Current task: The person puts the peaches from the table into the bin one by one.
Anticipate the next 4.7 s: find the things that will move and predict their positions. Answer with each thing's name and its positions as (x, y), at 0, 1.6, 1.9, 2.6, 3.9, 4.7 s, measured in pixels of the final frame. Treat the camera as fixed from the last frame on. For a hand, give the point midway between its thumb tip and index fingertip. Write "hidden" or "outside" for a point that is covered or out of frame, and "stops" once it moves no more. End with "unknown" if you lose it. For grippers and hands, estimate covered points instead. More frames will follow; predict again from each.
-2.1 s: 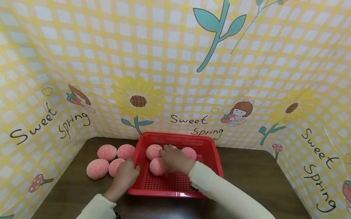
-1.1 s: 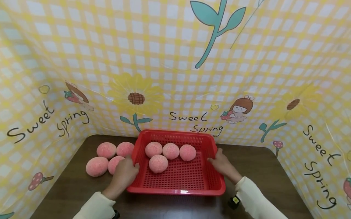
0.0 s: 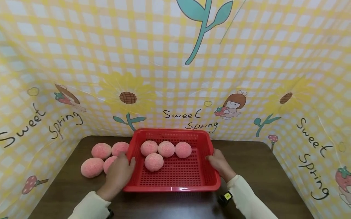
pink peach: (120, 150) hidden (125, 143) (123, 130) (175, 151) (174, 160)

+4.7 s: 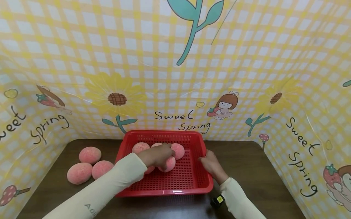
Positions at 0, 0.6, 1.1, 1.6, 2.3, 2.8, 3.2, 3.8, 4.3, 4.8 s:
pink peach: (103, 170) (103, 170) (103, 170) (103, 170) (105, 171) (104, 168) (100, 152) (117, 150) (132, 163) (136, 174)
left hand: (166, 163) (166, 167) (151, 144) (103, 163) (104, 171) (103, 168) (99, 151) (119, 150) (131, 164) (135, 174)

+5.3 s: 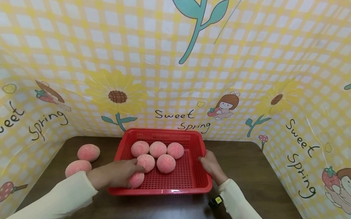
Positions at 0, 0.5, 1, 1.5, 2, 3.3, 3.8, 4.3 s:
left hand: (135, 178) (135, 180) (135, 181) (133, 177) (113, 141) unknown

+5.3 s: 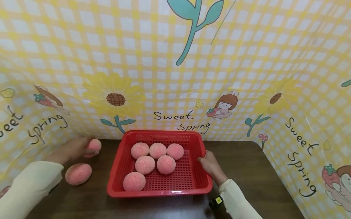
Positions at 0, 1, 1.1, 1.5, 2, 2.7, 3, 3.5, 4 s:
pink peach: (92, 147) (128, 139) (133, 142) (147, 155) (154, 168) (156, 178) (156, 179) stops
left hand: (94, 147) (130, 136) (133, 140) (147, 153) (155, 168) (156, 179) (157, 180) (159, 181) (161, 174)

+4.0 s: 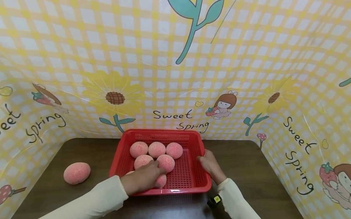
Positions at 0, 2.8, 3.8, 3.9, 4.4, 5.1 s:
pink peach: (77, 173) (80, 169) (127, 145) (132, 144) (156, 156) (175, 174)
left hand: (160, 173) (79, 163) (128, 145) (133, 145) (157, 157) (173, 175)

